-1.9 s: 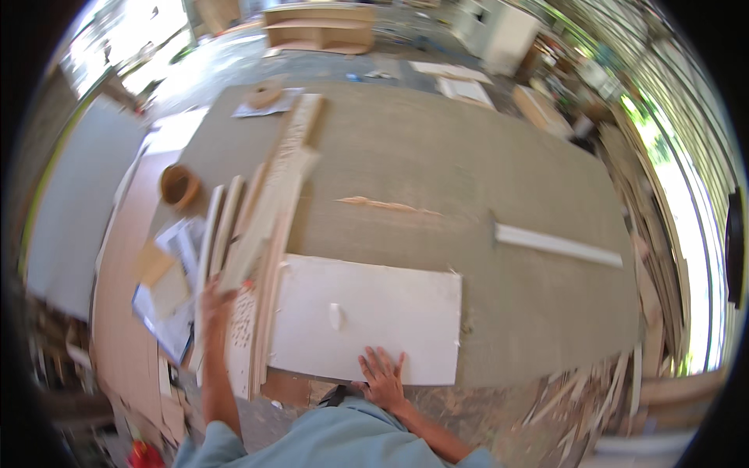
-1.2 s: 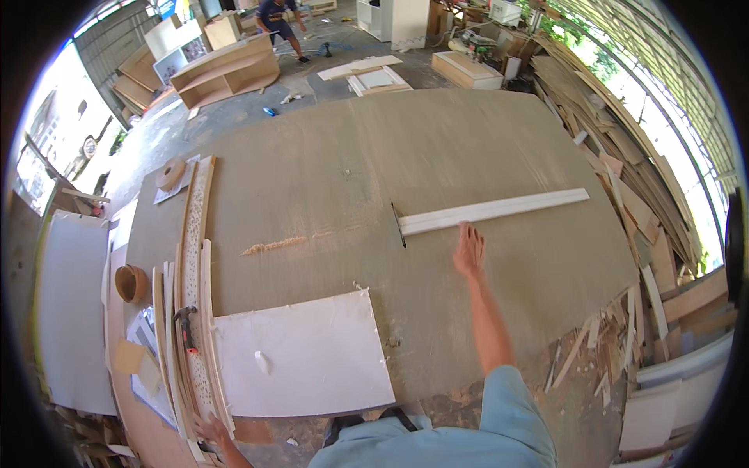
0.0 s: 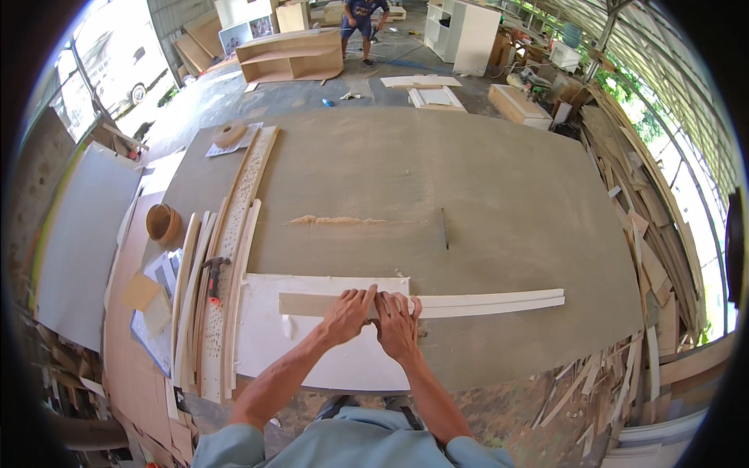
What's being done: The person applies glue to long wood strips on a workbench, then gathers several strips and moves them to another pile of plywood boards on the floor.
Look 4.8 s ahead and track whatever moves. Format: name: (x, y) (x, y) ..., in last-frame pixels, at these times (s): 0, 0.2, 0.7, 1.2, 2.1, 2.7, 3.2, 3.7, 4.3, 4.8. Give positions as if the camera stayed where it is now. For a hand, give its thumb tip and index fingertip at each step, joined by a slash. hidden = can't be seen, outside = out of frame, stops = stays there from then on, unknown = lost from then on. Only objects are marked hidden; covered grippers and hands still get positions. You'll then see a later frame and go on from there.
white rectangular board: (322, 336) (322, 336) (332, 334) (333, 334) (332, 332) (329, 319) (329, 310) (330, 305) (331, 298) (331, 293)
long white-faced wood strips: (424, 305) (389, 289) (369, 266) (362, 269) (361, 263) (361, 249) (363, 245) (366, 241) (370, 238) (372, 235)
left hand: (366, 320)/(373, 285) (338, 297)/(341, 273) (319, 277)/(323, 257) (316, 277)/(318, 262) (334, 265)/(334, 261) (334, 252)/(333, 246) (333, 248)/(333, 242) (333, 244)/(333, 238) (333, 240)/(333, 233) (334, 235)/(334, 229)
right hand: (378, 319)/(379, 295) (356, 329)/(362, 306) (372, 381)/(382, 369) (367, 378)/(380, 366) (304, 388)/(311, 364) (302, 377)/(309, 350) (303, 372)/(308, 346) (302, 366)/(306, 342) (302, 362)/(305, 337) (302, 356)/(306, 329)

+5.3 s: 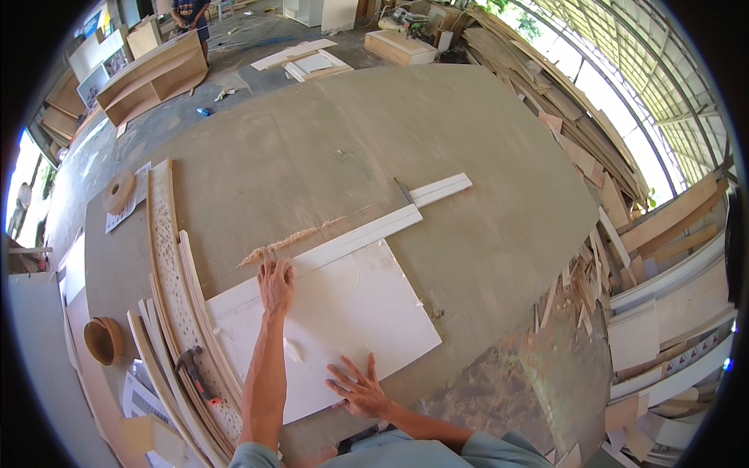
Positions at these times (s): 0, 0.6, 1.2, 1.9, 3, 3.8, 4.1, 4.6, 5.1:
white rectangular board: (328, 330) (342, 354) (336, 352) stops
long white-faced wood strips: (316, 259) (320, 290) (233, 373) (191, 427) stops
left hand: (291, 271)/(286, 261) (315, 301)/(304, 293) (230, 398)/(224, 397) (287, 442)/(263, 439) (304, 466)/(288, 455) (302, 462)/(279, 456) (322, 406)/(308, 390) (455, 368)/(446, 356) (499, 373)/(489, 367)
right hand: (338, 407)/(325, 382) (356, 424)/(344, 401) (369, 419)/(348, 399) (370, 415)/(353, 396) (301, 358)/(289, 336) (269, 395)/(253, 366) (328, 403)/(317, 387) (482, 374)/(482, 372) (483, 448)/(476, 449)

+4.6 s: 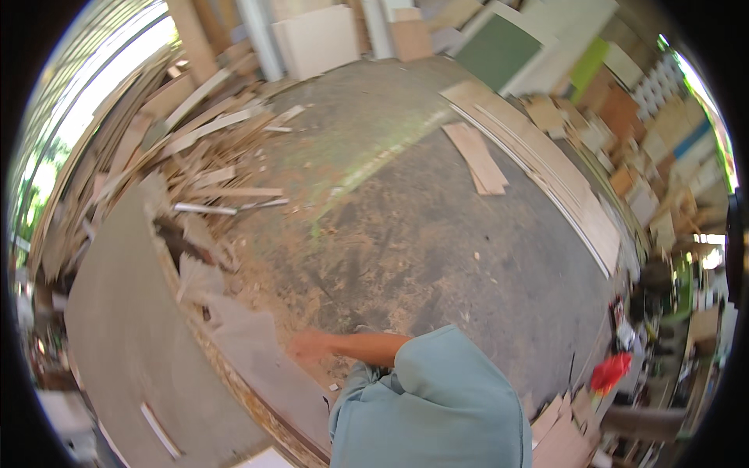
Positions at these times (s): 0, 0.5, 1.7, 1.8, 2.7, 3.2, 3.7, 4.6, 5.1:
short white wood offcut: (160, 431) (160, 431) (160, 431) (160, 431) (160, 431) (160, 431) (160, 431) (165, 435) (132, 353)
left hand: (290, 403)/(286, 399) (296, 337)/(296, 336) (260, 344)/(270, 346) (269, 348)/(278, 350) (258, 318)/(264, 322) (331, 285)/(333, 285) (342, 303)/(348, 303) (338, 271)/(342, 268) (308, 326)/(316, 326)
right hand: (299, 359)/(300, 353) (412, 300)/(414, 303) (302, 246)/(310, 248) (288, 243)/(295, 244) (153, 227)/(163, 218) (166, 220)/(165, 211) (157, 300)/(148, 300) (172, 411)/(158, 413) (156, 331)/(147, 324)

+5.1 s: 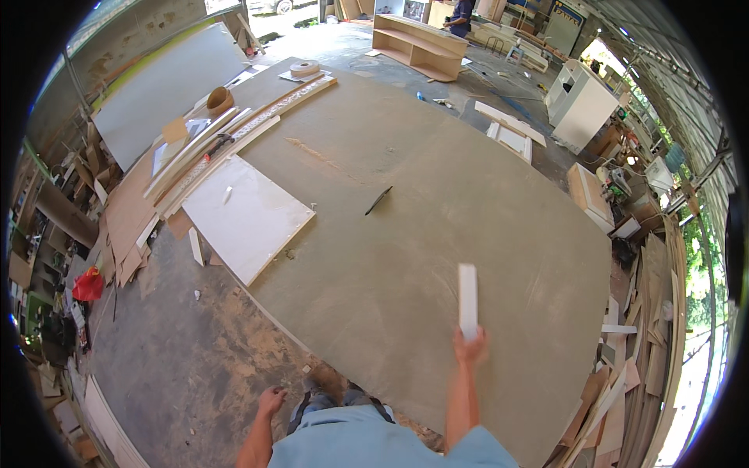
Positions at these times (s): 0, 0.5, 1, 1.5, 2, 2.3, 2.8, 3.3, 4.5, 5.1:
left hand: (284, 392)/(281, 391) (305, 364)/(301, 360) (273, 387)/(271, 386) (214, 405)/(218, 407) (146, 298)/(151, 298) (136, 230)/(137, 229) (171, 198)/(170, 175) (175, 198)/(180, 180) (173, 192)/(187, 177) (171, 191)/(187, 180)
right hand: (458, 332)/(476, 331) (516, 439)/(522, 452) (443, 351)/(462, 347) (246, 300)/(250, 292) (197, 253)/(208, 244) (180, 228)/(197, 219) (181, 230)/(202, 223) (181, 236)/(196, 219) (189, 198)/(191, 206) (182, 191)/(187, 201)

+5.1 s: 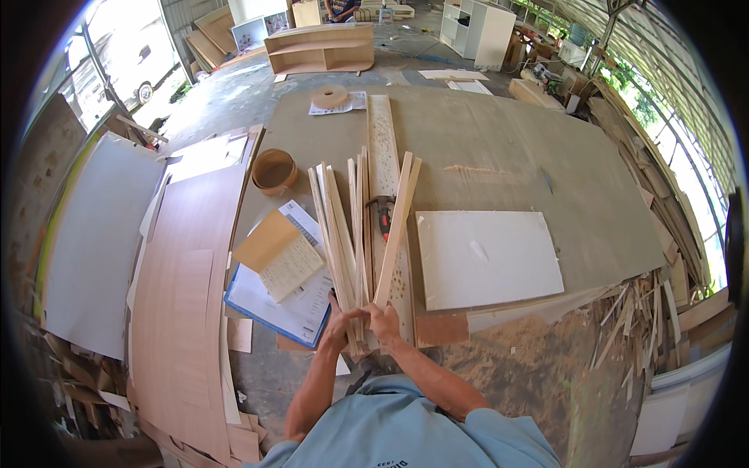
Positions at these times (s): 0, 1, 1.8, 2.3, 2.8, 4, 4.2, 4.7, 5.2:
left hand: (364, 317)/(343, 292) (356, 319)/(350, 296) (348, 317)/(352, 310) (351, 320)/(355, 309) (351, 322)/(358, 316) (348, 313)/(358, 307) (354, 314)/(365, 313) (356, 314)/(366, 313) (359, 311)/(364, 298)
right hand: (366, 306)/(372, 311) (358, 312)/(373, 312) (356, 309)/(367, 310) (359, 316)/(368, 313) (360, 318)/(374, 318) (362, 308)/(367, 300) (366, 311)/(373, 301) (367, 312)/(374, 303) (368, 306)/(367, 296)

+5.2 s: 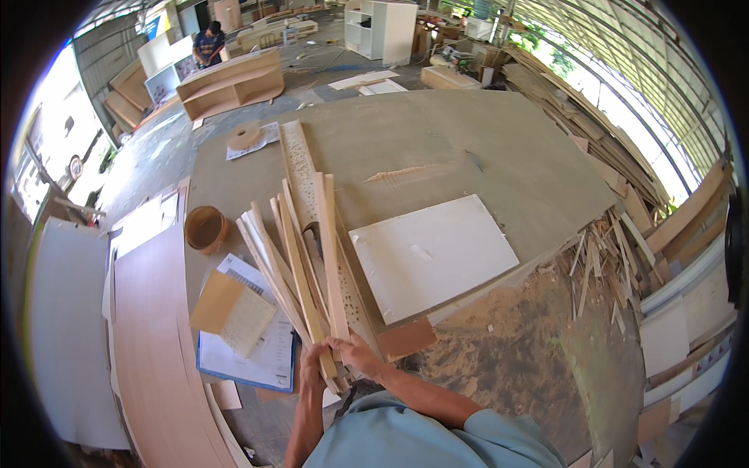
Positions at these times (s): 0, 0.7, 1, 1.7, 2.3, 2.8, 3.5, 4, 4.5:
long white-faced wood strips: (276, 277) (328, 209) (377, 190) (354, 173) hidden hidden hidden hidden hidden
pale wood strips: (267, 281) (317, 215) (370, 189) (345, 176) hidden hidden hidden hidden hidden
bundle of thin wood strips: (302, 281) (368, 222) (399, 187) (403, 168) (403, 168) hidden hidden hidden hidden
tan plywood strips: (331, 260) (385, 195) (401, 182) (400, 163) hidden hidden hidden hidden hidden
left hand: (323, 345)/(324, 331) (380, 308)/(366, 284) (407, 253)/(397, 243) (368, 221)/(348, 218) (473, 365)/(475, 359) (528, 380)/(524, 380) (558, 454)/(552, 454) (567, 466)/(568, 458) outside
right hand: (329, 338)/(327, 328) (387, 301)/(382, 281) (405, 261)/(401, 241) (425, 230)/(431, 216) (484, 454)/(478, 457) (460, 466)/(452, 466) outside outside outside

